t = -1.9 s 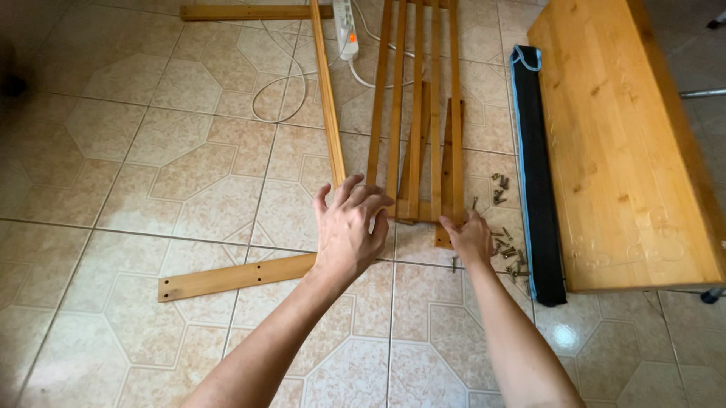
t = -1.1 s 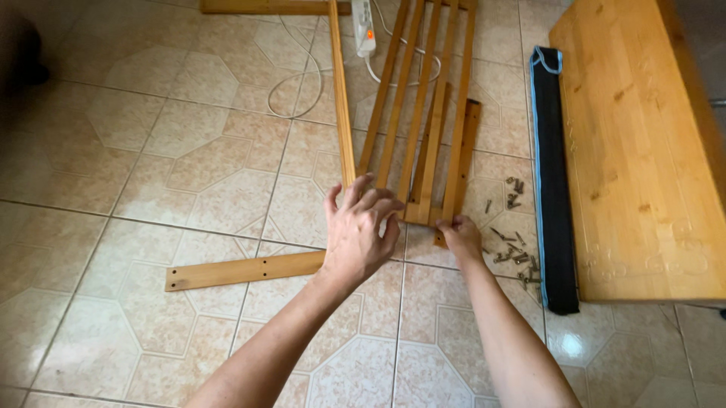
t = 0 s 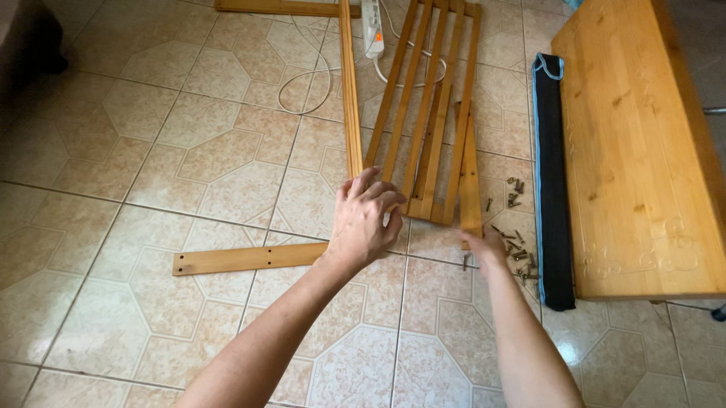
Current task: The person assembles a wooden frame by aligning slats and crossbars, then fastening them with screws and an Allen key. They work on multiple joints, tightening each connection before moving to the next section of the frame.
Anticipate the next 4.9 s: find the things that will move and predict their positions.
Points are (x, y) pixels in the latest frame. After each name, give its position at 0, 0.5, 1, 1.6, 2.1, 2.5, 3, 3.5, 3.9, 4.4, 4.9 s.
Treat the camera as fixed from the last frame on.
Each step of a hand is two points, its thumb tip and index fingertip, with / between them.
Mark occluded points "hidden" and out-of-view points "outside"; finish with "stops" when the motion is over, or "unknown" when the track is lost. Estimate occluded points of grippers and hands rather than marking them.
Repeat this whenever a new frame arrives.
wooden plank with drilled holes and black end cap: (470, 172) (485, 178) (428, 146) (335, 149) (399, 195) (371, 238) (242, 263) (226, 261) (194, 275) (204, 221) (231, 169)
metal Allen key: hidden (466, 264) hidden hidden hidden (501, 232) (461, 247) (421, 261) hidden hidden hidden
left hand: (397, 210)/(401, 203) (398, 209)/(405, 197) (414, 190)/(393, 153) (383, 184)/(384, 161) (413, 194)/(395, 141) (342, 221)/(364, 177) (233, 245)/(257, 205) (223, 246)/(246, 208) (358, 264)/(343, 200) (366, 259)/(353, 210) (368, 249)/(352, 199)
right hand: (459, 232)/(466, 237) (473, 222)/(468, 218) (431, 230)/(427, 205) (400, 258)/(412, 215) (448, 221)/(427, 203) (575, 180)/(509, 168) (421, 221)/(411, 212) (401, 217)/(390, 211) (402, 216)/(392, 211) (402, 228)/(388, 221) (398, 217)/(385, 213)

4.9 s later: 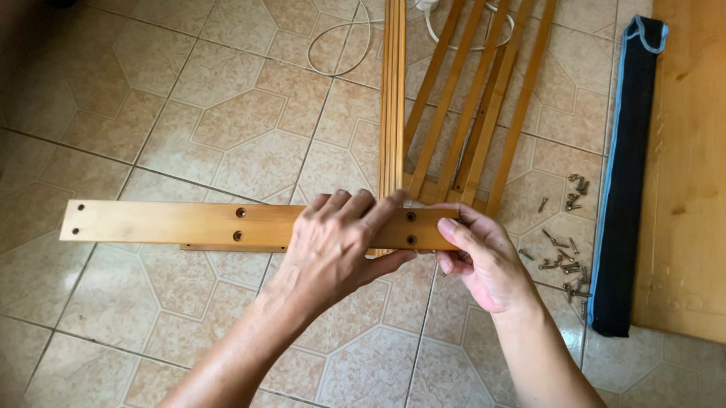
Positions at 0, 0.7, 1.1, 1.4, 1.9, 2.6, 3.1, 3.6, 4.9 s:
wooden plank with drilled holes and black end cap: (261, 224) (228, 238) (235, 239) (248, 237) (248, 235) (253, 231) (255, 234) stops
metal Allen key: hidden hidden hidden (532, 240) hidden hidden (518, 246) (515, 188) (431, 225)
metal screw: hidden (503, 270) (492, 250) (473, 216) (425, 228) stops
left hand: (409, 255)/(396, 195) (404, 275)/(396, 216) (411, 277)/(406, 223) (414, 276)/(409, 224) (416, 274)/(413, 221) (414, 273)/(415, 222) (414, 271)/(415, 221) (416, 265)/(416, 216) (412, 270)/(416, 222)
right hand: (447, 220)/(430, 211) (505, 264)/(513, 262) (501, 255)/(504, 244) (488, 223)/(489, 213) (437, 232)/(440, 229) (517, 232)/(488, 195) (522, 231)/(512, 210) (519, 196)/(508, 139) (444, 224)/(437, 217)

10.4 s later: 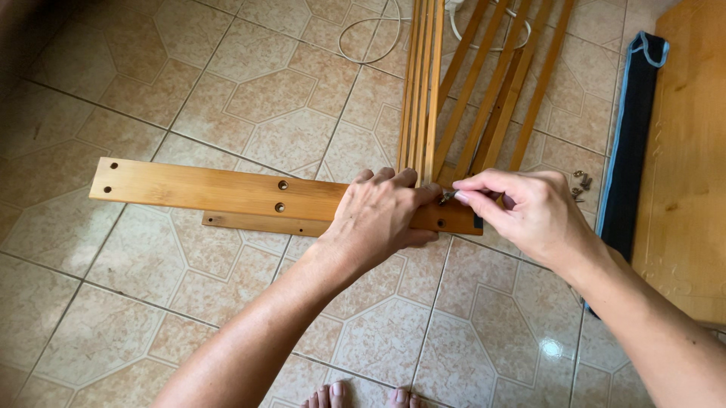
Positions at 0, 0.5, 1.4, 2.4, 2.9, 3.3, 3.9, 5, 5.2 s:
wooden plank with drilled holes and black end cap: (286, 197) (285, 197) (283, 199) (282, 199) (293, 204) (274, 200) (265, 194) stops
metal Allen key: (454, 193) (453, 194) hidden (419, 208) (419, 185) (437, 171) (430, 192) (400, 200) (394, 201)
metal screw: (445, 197) (445, 198) hidden hidden hidden (438, 200) (426, 198) hidden hidden
left hand: (429, 241)/(437, 192) (430, 241)/(436, 194) (427, 239)/(433, 195) (423, 235)/(423, 198) (425, 236)/(401, 201) (422, 241)/(393, 204) (412, 239)/(385, 200) (407, 245)/(373, 210) (408, 243)/(380, 206)
right hand: (463, 198)/(460, 189) (465, 201)/(462, 193) (448, 199)/(444, 196) (433, 210)/(435, 205) (427, 193)/(432, 191) (438, 175)/(426, 169) (458, 212)/(446, 196) (393, 204)/(401, 192) (402, 215)/(402, 197)

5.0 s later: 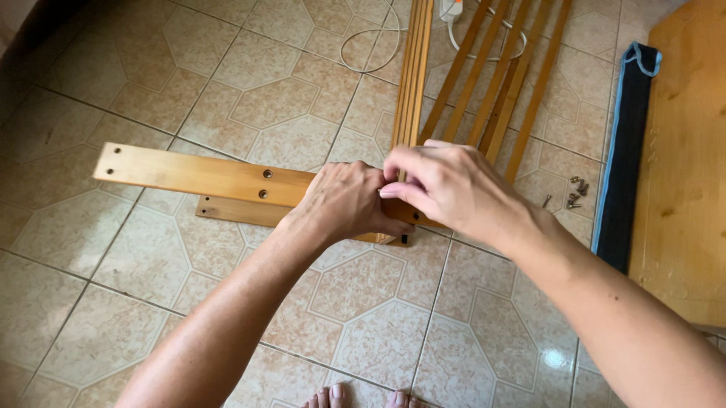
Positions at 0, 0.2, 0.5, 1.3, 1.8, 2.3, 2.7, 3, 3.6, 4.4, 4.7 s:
metal Allen key: (396, 191) (390, 193) (398, 191) (386, 194) (430, 182) (418, 198) (432, 181) (416, 208) (408, 202) (406, 163) (420, 177)
left hand: (404, 237)/(372, 203) (405, 235)/(378, 199) (407, 238)/(380, 192) (397, 229)/(361, 187) stops
right hand: (389, 195)/(397, 183) (398, 206)/(398, 189) (424, 221)/(415, 191) (397, 202)/(400, 190) (430, 158)/(429, 156) (409, 232)/(395, 225) (426, 153)/(446, 161) (421, 239)/(428, 235) (412, 225)/(418, 223) (417, 181)/(402, 168) (448, 177)/(414, 166)

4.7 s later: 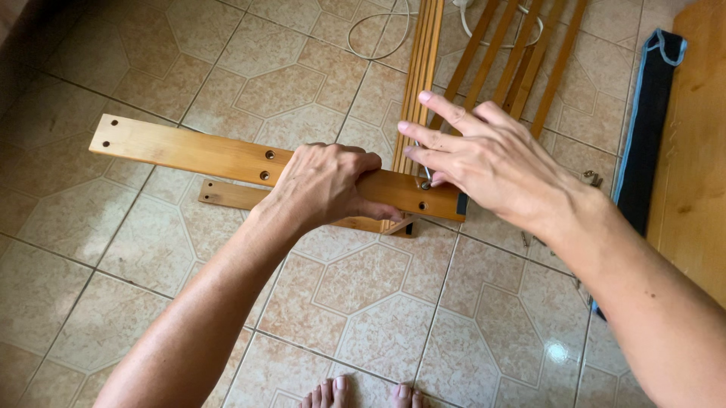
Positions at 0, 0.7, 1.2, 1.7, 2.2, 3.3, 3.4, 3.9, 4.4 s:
metal Allen key: (425, 169) (434, 158) (436, 160) (439, 165) (439, 164) hidden hidden hidden hidden
metal screw: (425, 186) (428, 185) (431, 183) (434, 184) (434, 181) (431, 172) stops
metal screw: (525, 239) (525, 239) (525, 239) (525, 239) (525, 239) (525, 239) (525, 239) (523, 224) (514, 218)
left hand: (397, 224)/(367, 179) (404, 220)/(366, 176) (421, 224)/(386, 178) (421, 228)/(388, 181) (423, 221)/(388, 181) (429, 224)/(409, 148) (428, 225)/(413, 144) (420, 221)/(414, 159) (422, 221)/(417, 159)
right hand: (454, 169)/(420, 157) (440, 177)/(430, 154) (436, 181)/(429, 157) (440, 178)/(435, 157) (438, 179)/(433, 148) (536, 167)/(530, 161) (524, 197)/(525, 193) (514, 227)/(517, 222) (520, 188)/(523, 189)

